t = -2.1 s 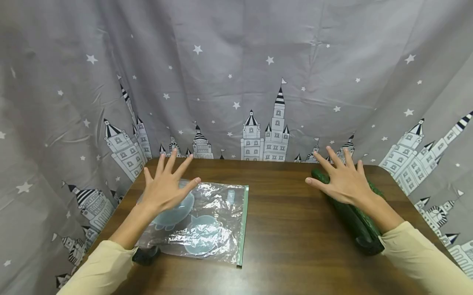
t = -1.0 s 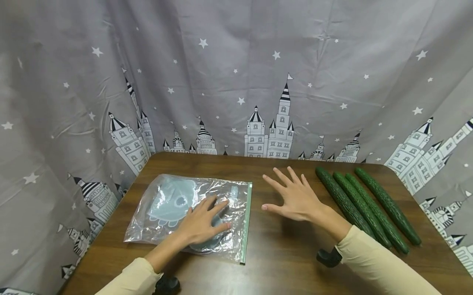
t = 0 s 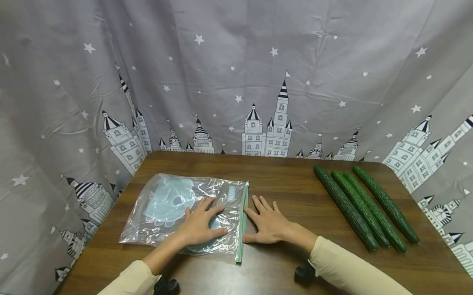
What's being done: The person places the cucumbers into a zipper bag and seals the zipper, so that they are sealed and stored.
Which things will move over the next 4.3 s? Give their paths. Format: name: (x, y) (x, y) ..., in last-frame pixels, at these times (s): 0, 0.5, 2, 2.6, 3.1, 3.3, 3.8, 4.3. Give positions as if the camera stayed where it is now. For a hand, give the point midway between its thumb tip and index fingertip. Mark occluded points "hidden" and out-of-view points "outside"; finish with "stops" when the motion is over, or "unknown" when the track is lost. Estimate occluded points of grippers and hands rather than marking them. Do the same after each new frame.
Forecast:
left hand: (217, 217) (212, 216) (204, 212) (210, 205) (206, 216) (204, 217) (205, 214) (205, 213)

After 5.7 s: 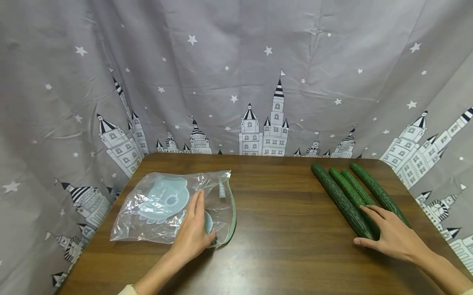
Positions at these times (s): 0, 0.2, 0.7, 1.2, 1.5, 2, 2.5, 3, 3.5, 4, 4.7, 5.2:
clear zipper bag with blue print: (177, 209) (176, 209) (176, 209) (179, 206) (180, 204) (181, 202) (181, 199) (181, 198) (183, 196) (189, 194) (196, 195) (195, 196)
green cucumber: (343, 203) (343, 203) (343, 203) (350, 196) (355, 186) (342, 177) (317, 162) (276, 166) (258, 172) (243, 173) (223, 180) (217, 183)
left hand: (200, 211) (199, 211) (200, 210) (201, 207) (201, 205) (200, 200) (200, 194) (201, 192) (202, 190) (204, 189) (212, 190) (211, 190)
right hand: (347, 223) (347, 229) (350, 227) (364, 211) (373, 194) (368, 179) (348, 160) (304, 162) (282, 166) (266, 167) (240, 171) (235, 178)

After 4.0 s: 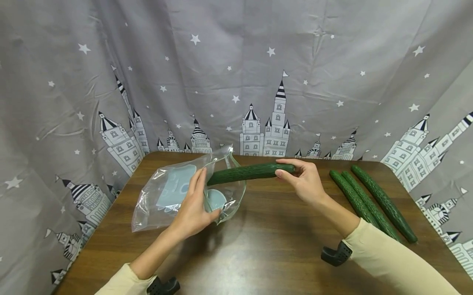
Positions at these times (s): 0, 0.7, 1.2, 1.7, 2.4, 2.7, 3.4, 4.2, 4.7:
green cucumber: (244, 173) (224, 179) (218, 183) (207, 187) (201, 187) (201, 196) stops
left hand: (205, 189) (213, 190) (212, 190) (215, 193) (215, 194) (217, 191) (216, 192) (218, 196) (217, 197)
right hand: (267, 167) (241, 171) (236, 178) (231, 182) (232, 182) (243, 184) (278, 182) (316, 185) (340, 193)

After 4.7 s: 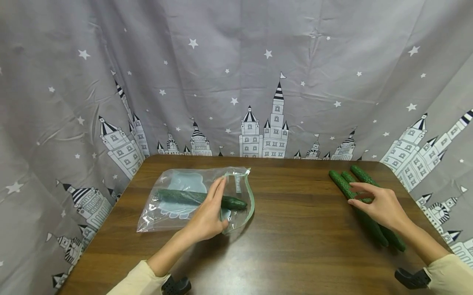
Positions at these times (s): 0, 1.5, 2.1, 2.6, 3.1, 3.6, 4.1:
green cucumber: (361, 212) (361, 212) (363, 205) (368, 200) (369, 192) (360, 183) (341, 180)
right hand: (339, 193) (358, 226) (364, 223) (373, 215) (387, 196) (377, 187) (359, 180)

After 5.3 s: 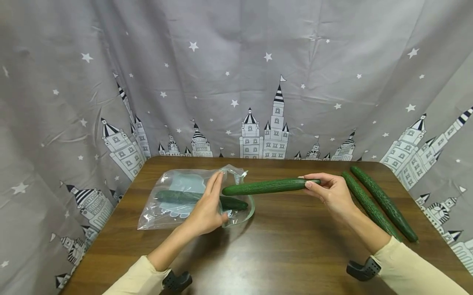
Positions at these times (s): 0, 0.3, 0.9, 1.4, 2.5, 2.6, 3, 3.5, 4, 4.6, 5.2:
green cucumber: (271, 186) (253, 189) (231, 188) (214, 188) (201, 192) (201, 189) stops
right hand: (294, 181) (276, 181) (250, 181) (230, 183) (221, 195) (224, 193) (235, 194) (245, 193) (265, 193) (298, 191) (345, 197)

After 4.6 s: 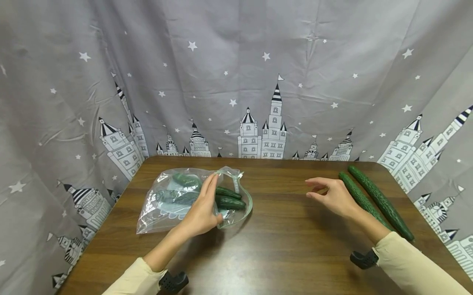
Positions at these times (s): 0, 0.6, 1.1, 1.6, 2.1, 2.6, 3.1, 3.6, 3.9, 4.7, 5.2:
green cucumber: (370, 208) (370, 208) (370, 208) (371, 210) (369, 201) (366, 186) (337, 179) (305, 184) (285, 188) (234, 186) (222, 190)
right hand: (297, 188) (343, 194) (368, 215) (367, 223) (372, 211) (379, 187) (356, 178) (327, 179) (304, 180) (248, 180) (237, 187)

